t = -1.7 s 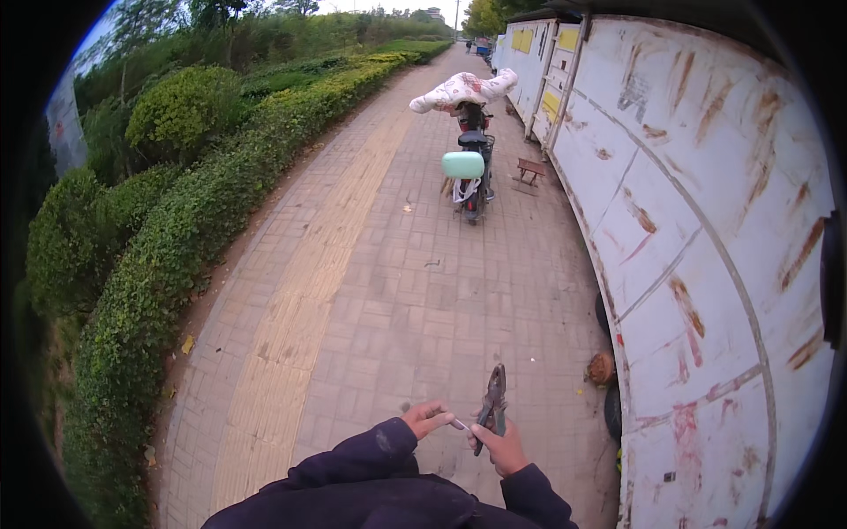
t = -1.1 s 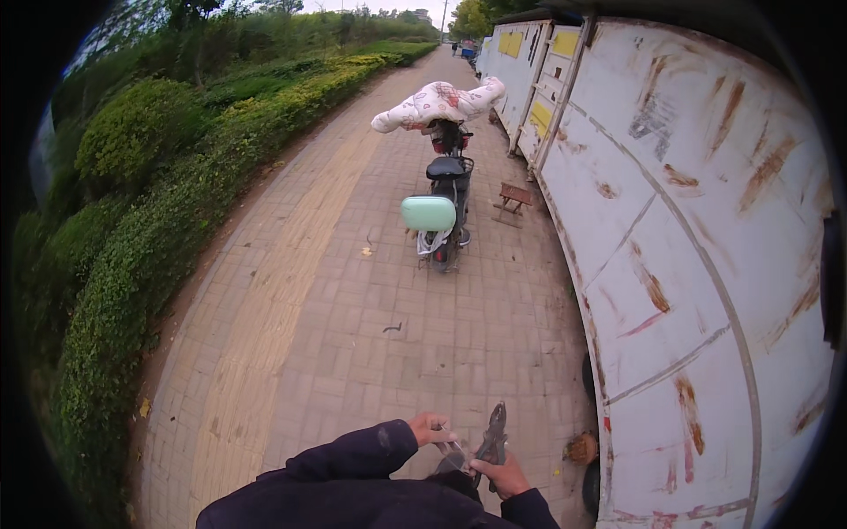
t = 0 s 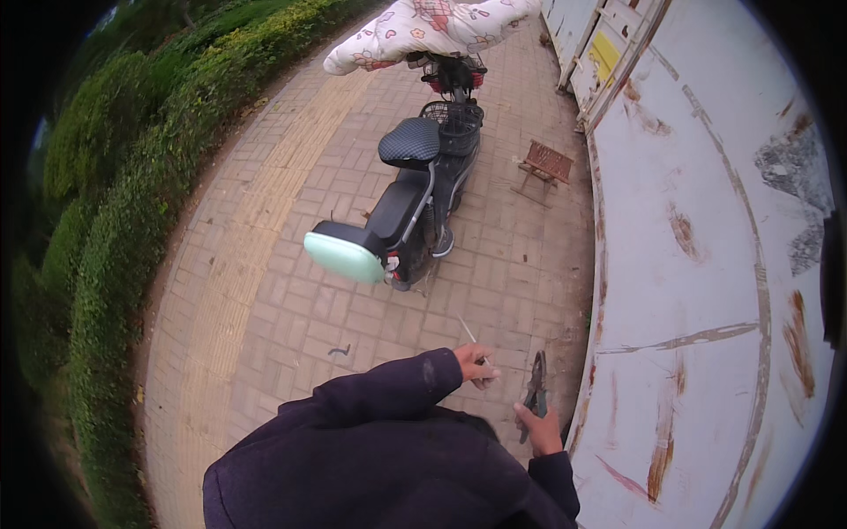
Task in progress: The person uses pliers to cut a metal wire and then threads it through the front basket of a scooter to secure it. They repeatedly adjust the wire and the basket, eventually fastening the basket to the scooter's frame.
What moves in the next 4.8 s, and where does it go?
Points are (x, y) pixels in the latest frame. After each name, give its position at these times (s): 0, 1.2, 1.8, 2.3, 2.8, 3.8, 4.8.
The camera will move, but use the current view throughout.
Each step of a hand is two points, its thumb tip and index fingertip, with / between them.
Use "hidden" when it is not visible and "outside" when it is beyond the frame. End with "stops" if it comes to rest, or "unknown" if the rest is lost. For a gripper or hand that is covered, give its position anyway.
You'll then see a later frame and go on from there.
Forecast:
pliers with teal handles: (535, 390) (551, 149) (528, 129) (528, 122) (508, 119) hidden (494, 176)
thin metal wire: (470, 333) (486, 104) (456, 115) (472, 143) (507, 181) (479, 179) (486, 161)
left hand: (497, 374)/(490, 375) (515, 112)/(517, 114) (492, 119)/(492, 123) (520, 154)/(515, 153) (528, 174)/(521, 179) (510, 170)/(504, 171) (507, 164)/(503, 164)
right hand: (515, 407)/(522, 410) (551, 154)/(554, 159) (531, 135)/(533, 136) (533, 127)/(536, 127) (517, 120)/(518, 119) (499, 174)/(490, 174) (479, 146)/(480, 148)

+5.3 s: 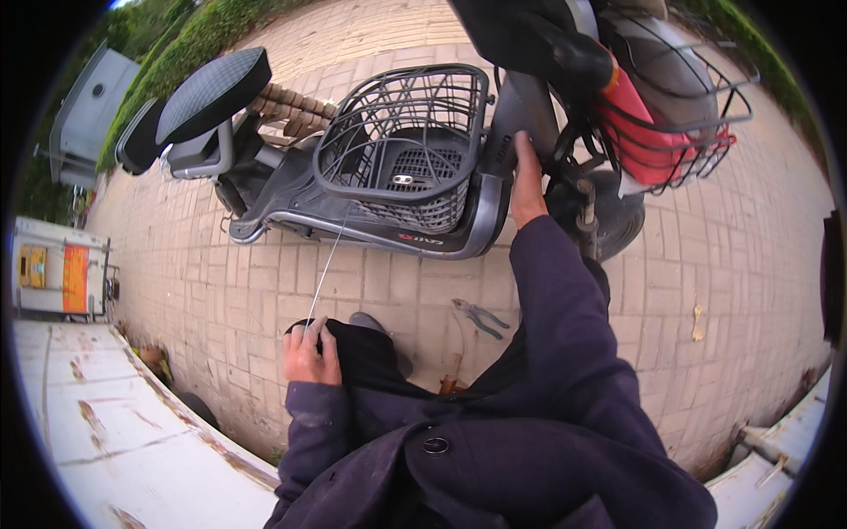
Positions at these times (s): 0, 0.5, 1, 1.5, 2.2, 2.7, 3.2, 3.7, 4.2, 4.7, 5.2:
thin metal wire: (326, 271) (330, 274) (343, 256) (338, 259) (332, 275) (339, 270) (331, 276) (285, 281) (219, 273) (165, 179) (211, 124)
left hand: (321, 333)/(322, 320) (327, 337)/(324, 319) (335, 331)/(332, 309) (336, 326)/(332, 304) (331, 338)/(322, 316) (342, 344)/(334, 321) (344, 330)/(330, 311) (300, 347)/(291, 333) (211, 351)/(207, 340) (145, 257)/(142, 251) (168, 232)/(170, 221)
right hand: (526, 136)/(521, 131) (511, 144)/(521, 128) (520, 155)/(530, 143) (497, 98)/(495, 88) (537, 97)/(533, 81) (559, 90)/(564, 82) (555, 88)/(557, 78) (517, 74)/(517, 71) (268, 189)/(263, 175) (293, 104)/(302, 108) (466, 77)/(443, 87)

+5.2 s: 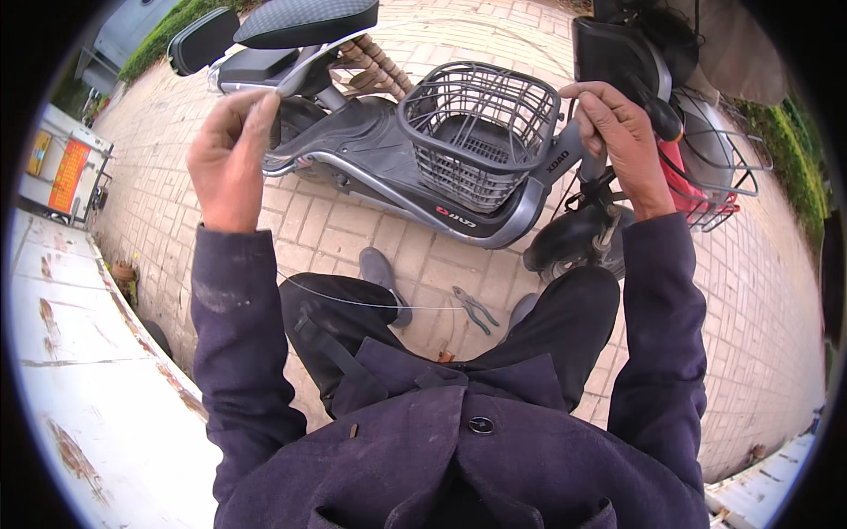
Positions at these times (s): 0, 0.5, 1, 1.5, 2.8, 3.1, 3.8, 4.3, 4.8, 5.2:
pliers with teal handles: (474, 309) (474, 309) (474, 309) (474, 309) (467, 311) (463, 308) (461, 301) (435, 290) (444, 270) (438, 272)
thin metal wire: (384, 26) (468, 126) (451, 129) (431, 140) (438, 227) (442, 225) (424, 197) (398, 145) (389, 186) (407, 200)
left hand: (272, 102)/(275, 95) (397, 167)/(400, 166) (351, 177)/(358, 170) (326, 181)/(334, 178) (381, 221)/(383, 217) (377, 222)/(379, 221) (354, 226)/(357, 227) (321, 249)/(325, 247) (366, 259)/(375, 251) (389, 273)/(396, 257)
right hand: (585, 97)/(561, 96) (590, 162)/(577, 159) (592, 188)/(583, 178) (506, 272)/(507, 272) (474, 321)/(479, 319) (460, 321)/(474, 313) (475, 318)/(477, 312) (448, 317)/(442, 316) (451, 299)/(446, 259) (443, 301)/(438, 261)

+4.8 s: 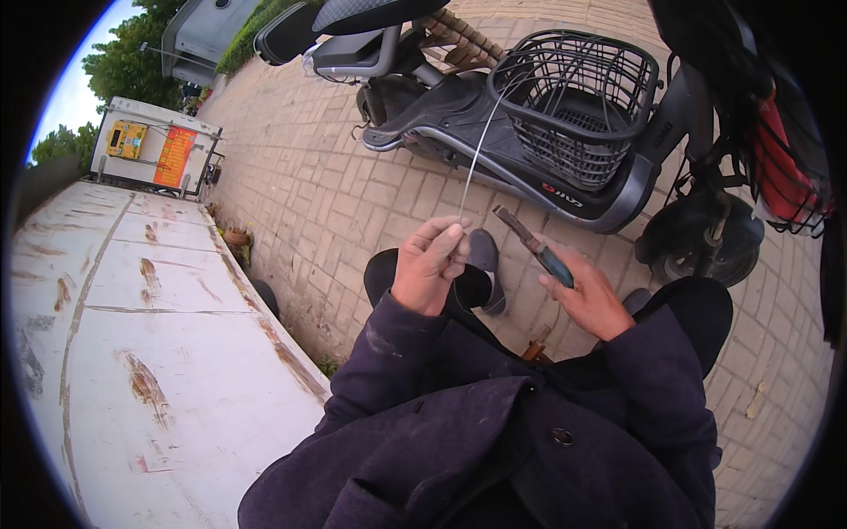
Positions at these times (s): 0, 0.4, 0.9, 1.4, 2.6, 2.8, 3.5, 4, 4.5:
pliers with teal handles: (537, 249) (525, 250) (517, 250) (502, 260) (512, 257) (508, 262) (510, 264) (513, 268) (512, 272)
thin metal wire: (476, 156) (498, 171) (510, 174) (548, 210) (534, 180) (533, 180) (539, 179) (538, 186) (546, 188)
left hand: (453, 230)/(464, 222) (477, 246)/(488, 231) (491, 241)/(499, 224) (486, 271)/(492, 220) (484, 262)/(492, 238) (483, 264)/(494, 239) (485, 265)/(498, 238) (488, 269)/(499, 240) (492, 276)/(503, 243)
right hand: (542, 281)/(541, 237) (534, 282)/(534, 239) (543, 274)/(536, 233) (560, 248)/(537, 207) (546, 270)/(544, 246) (540, 278)/(537, 253) (542, 284)/(535, 249) (536, 286)/(539, 262) (539, 290)/(540, 267)

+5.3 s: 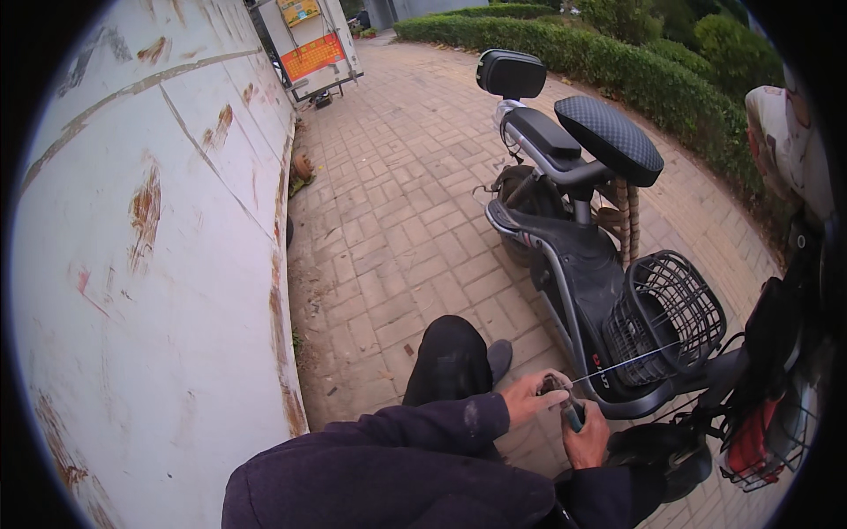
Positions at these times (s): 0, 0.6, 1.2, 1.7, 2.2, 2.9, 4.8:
pliers with teal handles: (566, 403) (551, 415) (542, 410) (554, 396) (542, 398) (574, 391) (506, 238)
thin metal wire: (617, 364) (612, 371) (597, 355) (581, 325) (513, 302) (528, 307) (467, 230)
cut piece of metal wire: hidden hidden hidden hidden hidden (532, 378) (403, 306)
left hand: (564, 396)/(570, 388) (557, 391)/(562, 396) (549, 382)/(550, 389) (536, 351)/(539, 360) (516, 323)/(523, 322) (517, 341)/(524, 341) (402, 285)/(424, 294)
right hand: (565, 416)/(578, 409) (553, 426)/(568, 423) (554, 421)/(568, 418) (564, 413)/(574, 398) (523, 409)/(530, 403) (549, 406)/(556, 404) (487, 261)/(495, 255)

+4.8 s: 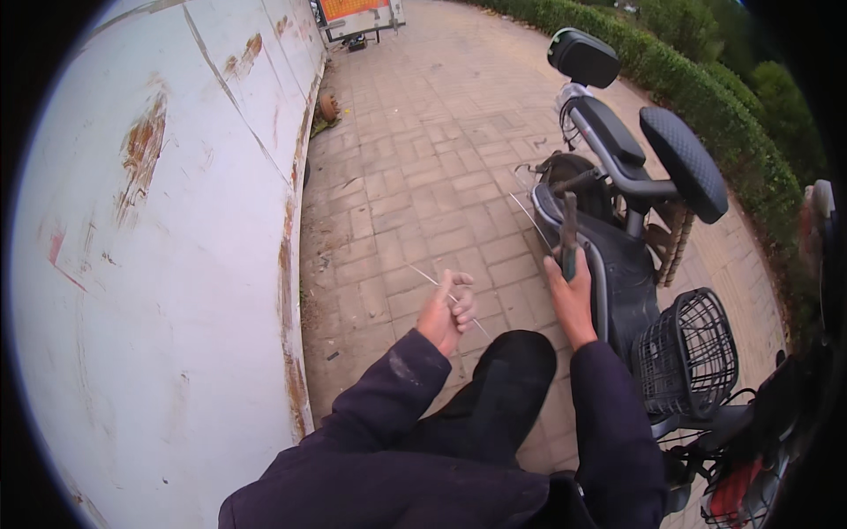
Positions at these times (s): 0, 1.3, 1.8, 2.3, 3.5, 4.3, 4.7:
pliers with teal handles: (568, 238) (548, 450) (548, 450) (548, 450) (548, 450) (548, 450) hidden
thin metal wire: (532, 222) (676, 343) (695, 427) (714, 435) (705, 429) (699, 429) (691, 436)
left hand: (450, 271)/(473, 285) (633, 379)/(613, 399) (672, 415)/(650, 426) (695, 436)/(679, 451) (697, 428)/(680, 447) (697, 418)/(673, 432) (689, 427)/(665, 435)
right hand: (549, 262)/(556, 256) (632, 430)/(646, 429) (702, 454)/(708, 457) (718, 447)/(717, 467) (706, 440)/(706, 449) (696, 437)/(689, 448) (689, 443)/(686, 457)

